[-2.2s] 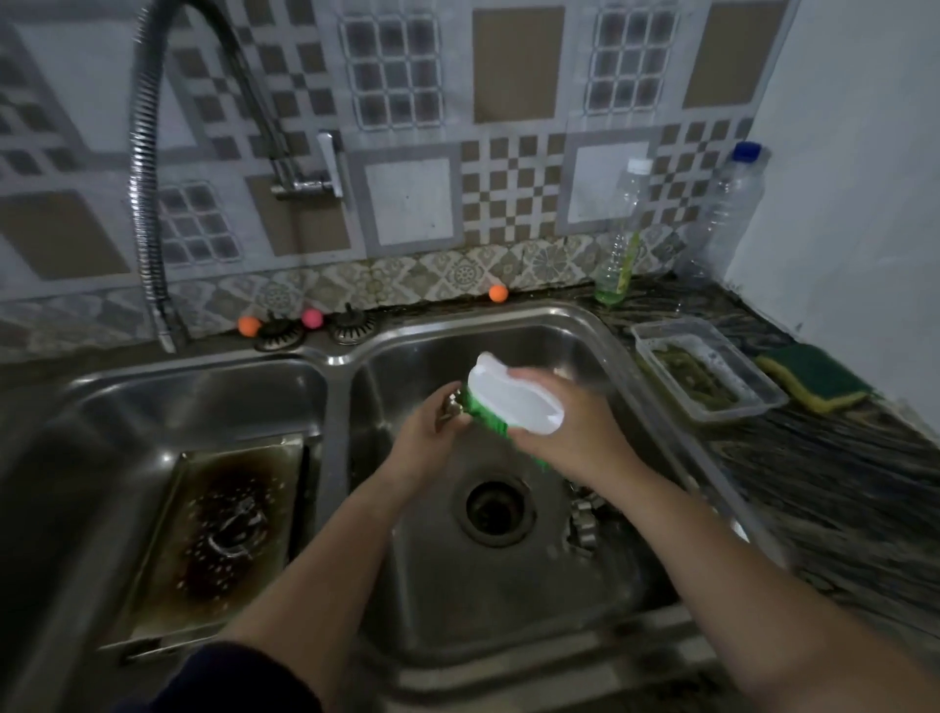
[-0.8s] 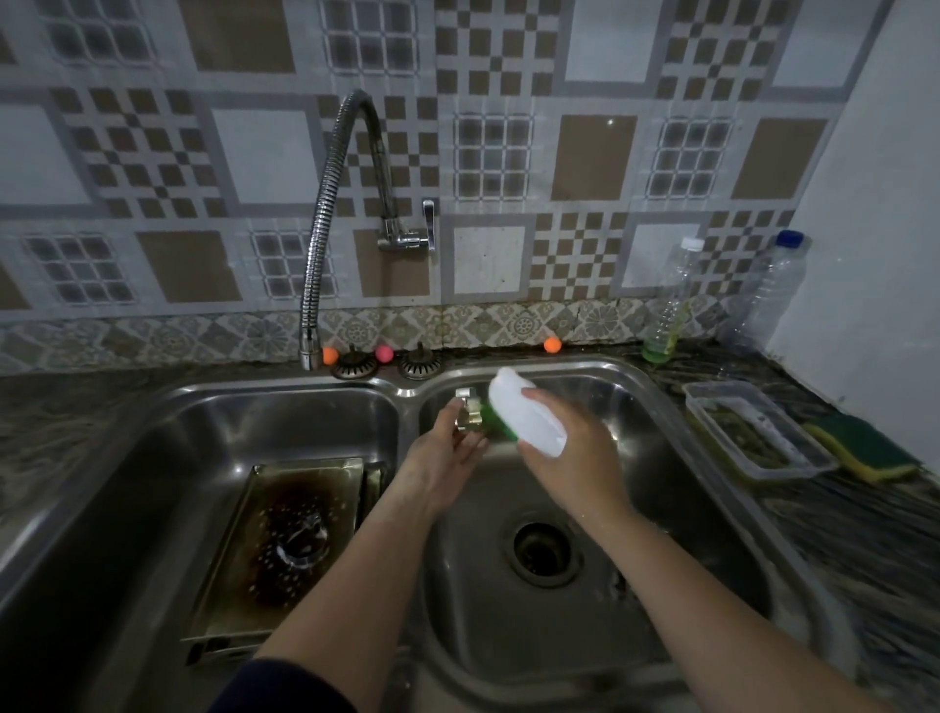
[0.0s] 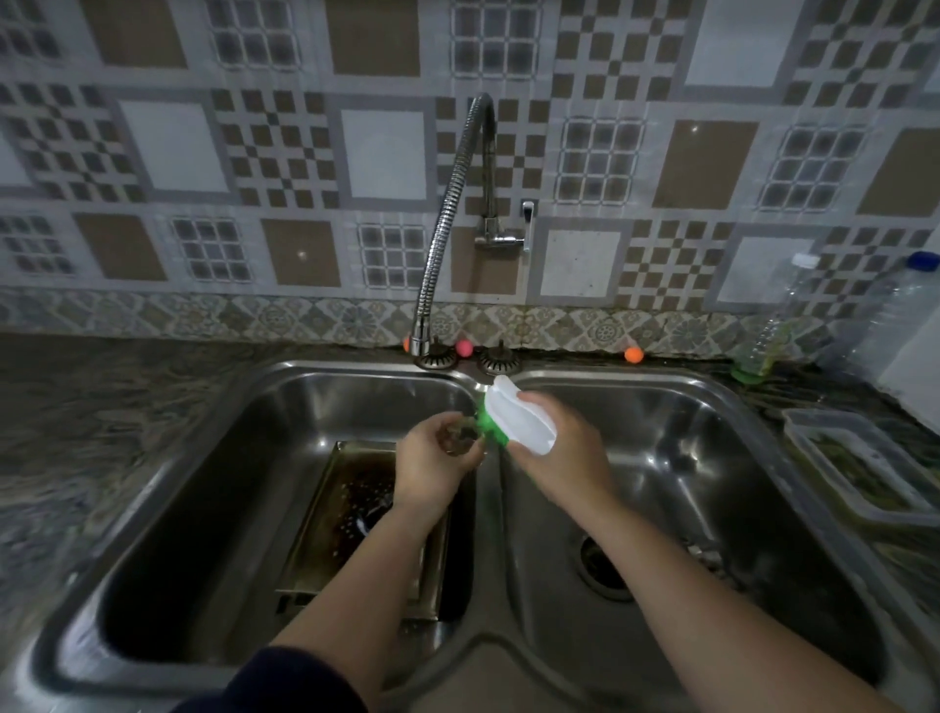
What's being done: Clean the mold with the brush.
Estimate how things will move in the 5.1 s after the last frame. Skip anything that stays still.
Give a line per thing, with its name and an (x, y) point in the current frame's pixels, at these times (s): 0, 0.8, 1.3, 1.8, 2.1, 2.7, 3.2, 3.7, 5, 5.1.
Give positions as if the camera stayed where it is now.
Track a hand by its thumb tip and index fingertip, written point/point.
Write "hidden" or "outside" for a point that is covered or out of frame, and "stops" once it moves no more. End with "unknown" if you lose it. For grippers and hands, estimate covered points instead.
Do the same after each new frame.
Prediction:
white scrub brush with green bristles: (515, 418) (481, 453) (547, 452) (798, 452) (902, 433) (870, 432) (696, 439) (638, 441) (654, 428) (656, 416)
flower-shaped metal mold: (458, 437) (387, 511) (385, 515) stops
shiny metal cookie mold: (708, 572) (708, 572) (708, 572) (708, 572) (708, 572) (696, 546) (637, 449) (558, 431) (600, 437) (613, 441)
left hand: (483, 443)/(466, 420) (386, 524)/(384, 479) (447, 459)/(449, 433) (646, 529)/(643, 508) (720, 560)/(700, 541) (715, 557)/(696, 540) (658, 478)/(642, 438) (568, 449)/(537, 421) (600, 405)/(624, 420) (614, 411)/(637, 426)
right hand: (512, 444)/(518, 393) (473, 481)/(484, 432) (543, 482)/(552, 428) (785, 476)/(802, 422) (888, 452)/(912, 409) (864, 452)/(878, 412) (699, 471)/(698, 412) (635, 475)/(643, 417) (643, 461)/(660, 402) (648, 445)/(664, 389)

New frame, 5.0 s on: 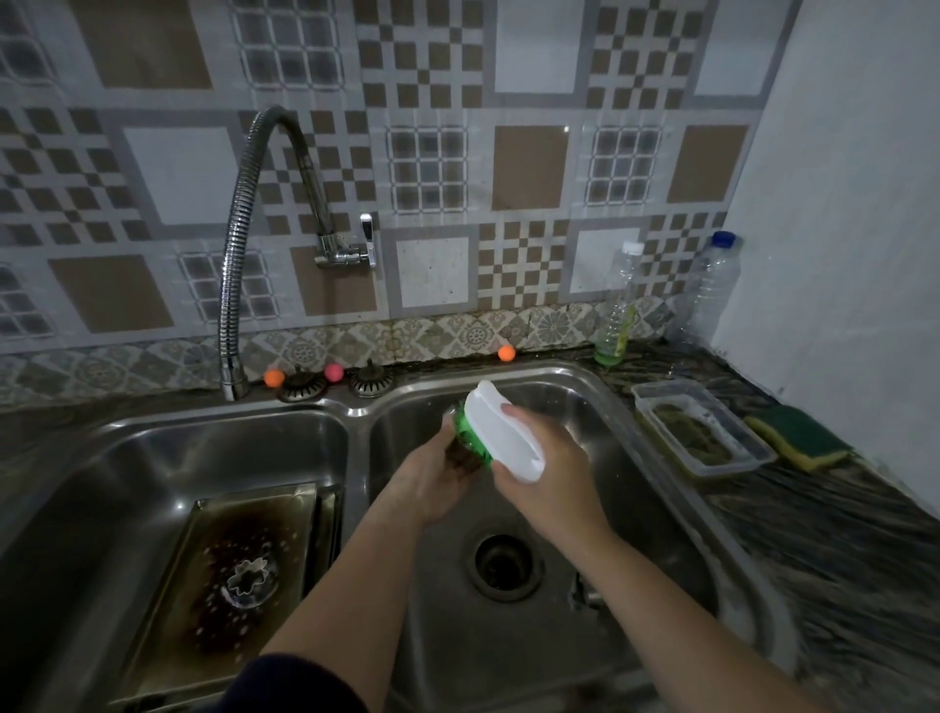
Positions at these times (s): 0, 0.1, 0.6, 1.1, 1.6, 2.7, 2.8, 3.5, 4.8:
white scrub brush with green bristles: (499, 432) (502, 420) (422, 446) (392, 474) (411, 491) (728, 402) (716, 403) (696, 390) (489, 454)
shiny metal cookie mold: (461, 447) (472, 449) (372, 431) (269, 543) (283, 567) (273, 591) stops
small metal cookie mold: hidden hidden hidden hidden hidden (590, 573) (588, 571) (571, 507) (457, 487)
left hand: (457, 415)/(486, 425) (469, 419)/(497, 429) (380, 430)/(406, 427) (273, 556)/(268, 539) (282, 535)/(283, 521) (600, 573)/(572, 538) (598, 581)/(576, 546) (595, 526)/(580, 496) (468, 466)/(470, 465)
right hand: (493, 468)/(502, 406) (498, 449)/(506, 391) (419, 478)/(422, 416) (386, 509)/(393, 451) (408, 522)/(414, 465) (720, 420)/(727, 376) (713, 422)/(716, 379) (693, 410)/(694, 364) (490, 484)/(493, 427)

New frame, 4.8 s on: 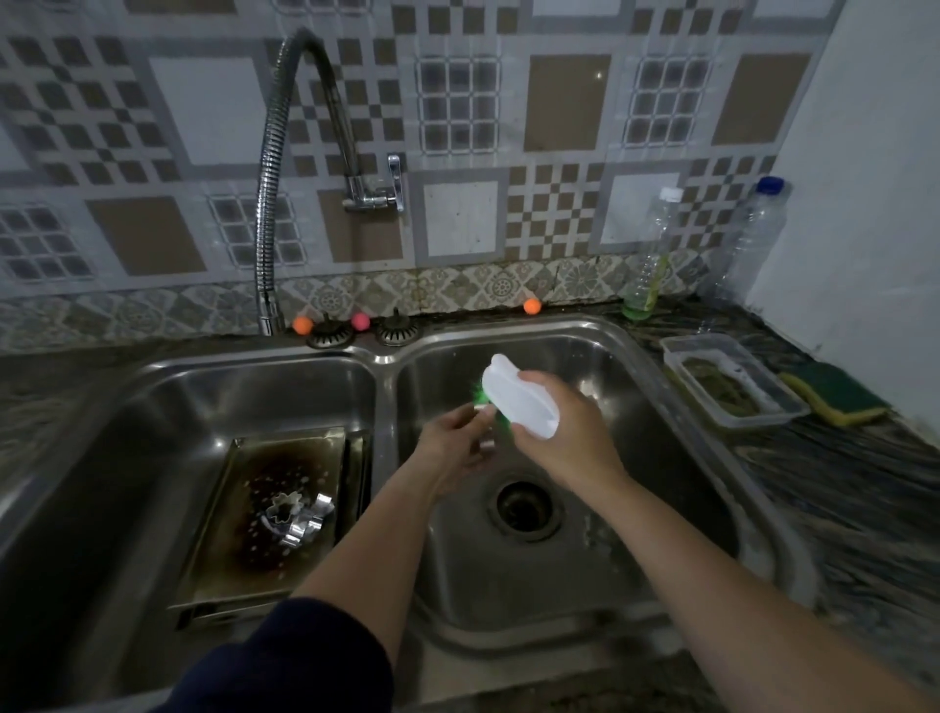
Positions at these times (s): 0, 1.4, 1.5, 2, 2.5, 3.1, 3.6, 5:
white scrub brush with green bristles: (517, 397) (552, 369) (545, 362) (487, 386) (440, 394) (413, 415) (417, 430) (748, 364)
small metal cookie mold: (483, 429) (469, 385) (484, 399) (437, 403) (415, 405) (313, 452) (308, 466) (310, 484)
thin metal cookie mold: (596, 531) (596, 531) (596, 531) (596, 531) hidden hidden hidden (618, 530)
left hand: (494, 409)/(495, 409) (512, 392)/(477, 366) (512, 399)/(487, 392) (453, 404)/(447, 402) (422, 407)/(409, 389) (307, 454)/(303, 461) (321, 476)/(305, 458) (622, 542)/(628, 513)
right hand: (517, 425)/(522, 370) (556, 404)/(548, 345) (545, 393)/(540, 338) (495, 418)/(484, 364) (437, 427)/(440, 375) (412, 444)/(416, 393) (416, 461)/(419, 411) (742, 390)/(755, 337)

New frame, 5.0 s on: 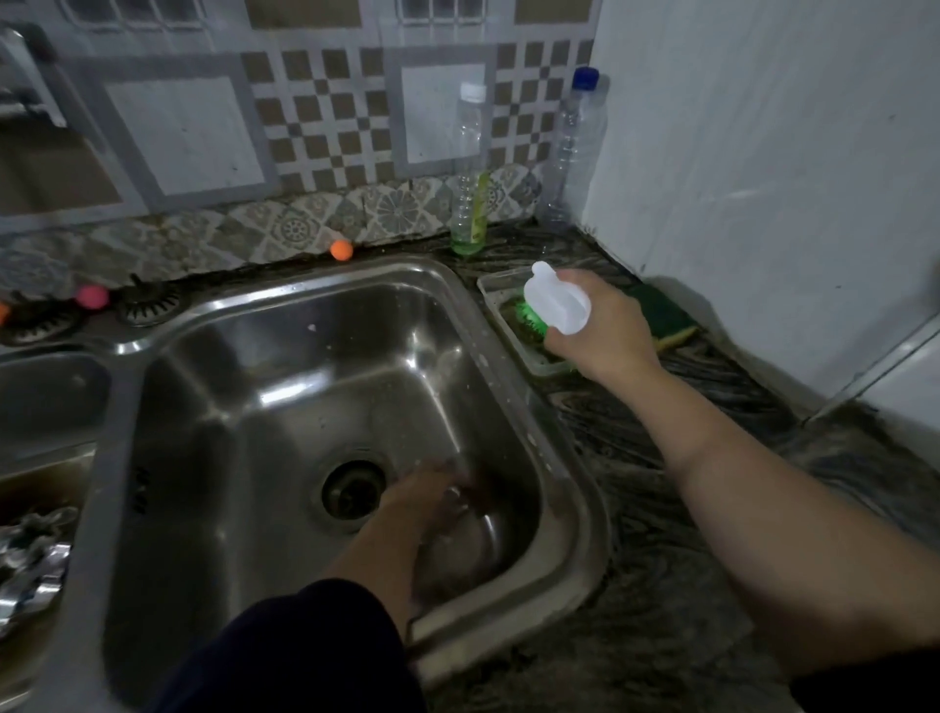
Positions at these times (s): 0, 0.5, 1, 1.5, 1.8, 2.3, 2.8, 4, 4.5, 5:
white scrub brush with green bristles: (554, 301) (475, 305) (248, 409) (160, 433) (149, 389) (182, 383) (67, 397) outside outside (398, 527)
thin metal cookie mold: (458, 494) (395, 381) (235, 398) (179, 398) (195, 392) (222, 390) (108, 393) outside outside outside
left hand: (458, 509)/(467, 474) (416, 396)/(400, 364) (254, 397)/(259, 389) (167, 377)/(201, 385) (180, 373)/(243, 382) (195, 363)/(257, 380) (101, 369)/(130, 370) outside (7, 532)/outside (266, 603)/(251, 563)
right hand: (548, 333)/(560, 269) (475, 335)/(486, 267) (284, 438)/(290, 360) (218, 456)/(225, 371) (204, 414)/(216, 332) (234, 414)/(230, 333) (132, 409)/(160, 329) outside (41, 535)/(48, 448) (405, 526)/(413, 436)

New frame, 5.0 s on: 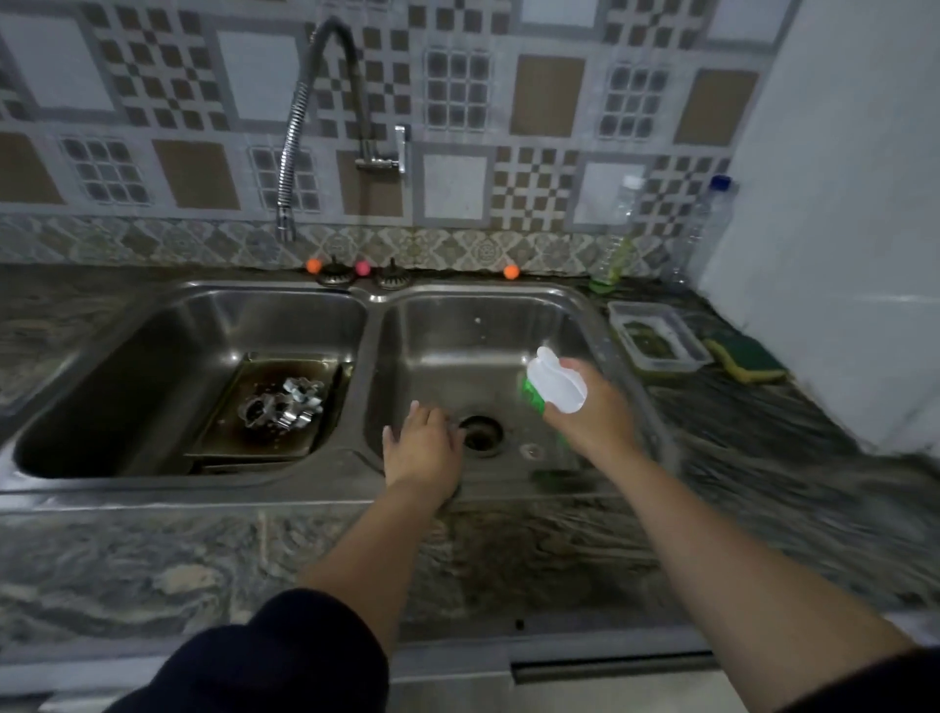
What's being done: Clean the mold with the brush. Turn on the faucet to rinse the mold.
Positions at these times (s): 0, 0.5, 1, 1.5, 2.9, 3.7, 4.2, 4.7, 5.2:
white scrub brush with green bristles: (554, 382) (677, 401) (684, 397) (706, 412) stops
shiny metal cookie mold: (298, 413) (298, 413) (298, 413) (298, 413) (298, 413) (298, 413) (301, 414) (300, 419) (323, 395)
flexible chrome faucet spout: (295, 125) (295, 125) (295, 125) (295, 125) (290, 103) (283, 112) (279, 154) stops
left hand: (457, 426)/(446, 411) (491, 455)/(476, 438) (490, 458)/(473, 435) (462, 456)/(453, 433) (293, 161)/(270, 103) (283, 150)/(272, 96) (283, 356)/(294, 348) (283, 407)/(291, 421) (307, 402)/(321, 396)
right hand: (546, 405)/(560, 359) (666, 422)/(693, 383) (674, 422)/(706, 380) (510, 439)/(517, 401) (397, 154)/(406, 128) (395, 174)/(395, 165) (301, 395)/(298, 395) (283, 414)/(286, 409) (318, 383)/(322, 386)

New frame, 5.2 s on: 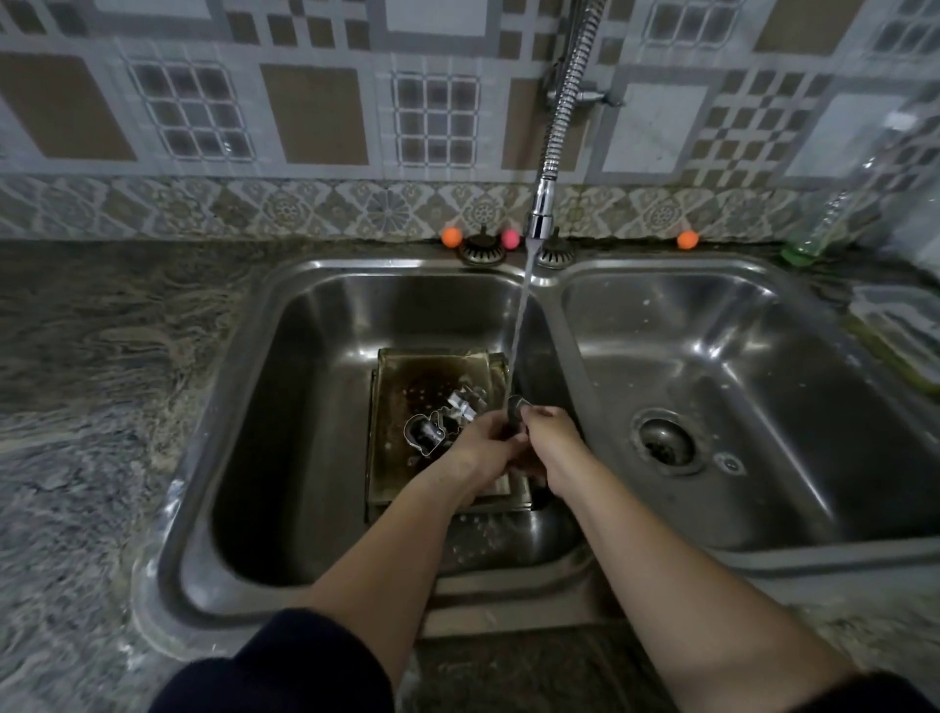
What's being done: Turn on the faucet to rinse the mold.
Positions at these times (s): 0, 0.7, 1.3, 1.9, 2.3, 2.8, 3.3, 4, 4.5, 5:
shiny metal cookie mold: (517, 416) (505, 422) (535, 404) (700, 407) (724, 418) (730, 430) stops
thin metal cookie mold: (425, 434) (425, 434) (425, 434) (425, 434) (425, 434) (425, 434) (437, 439) (488, 417) (505, 428) (509, 410)
left hand: (524, 437)/(527, 423) (499, 420)/(503, 400) (533, 395)/(525, 366) (629, 407)/(586, 357) (616, 403)/(586, 354) (617, 410)/(588, 364) (433, 457)/(417, 416) (476, 403)/(486, 390) (499, 405)/(508, 406) (499, 408)/(511, 392)
right hand: (522, 407)/(519, 407) (500, 393)/(491, 398) (536, 434)/(520, 413) (687, 423)/(701, 416) (726, 429)/(744, 414) (649, 394)/(654, 376) (458, 459)/(452, 428) (485, 407)/(479, 410) (509, 429)/(499, 427) (510, 410)/(504, 387)

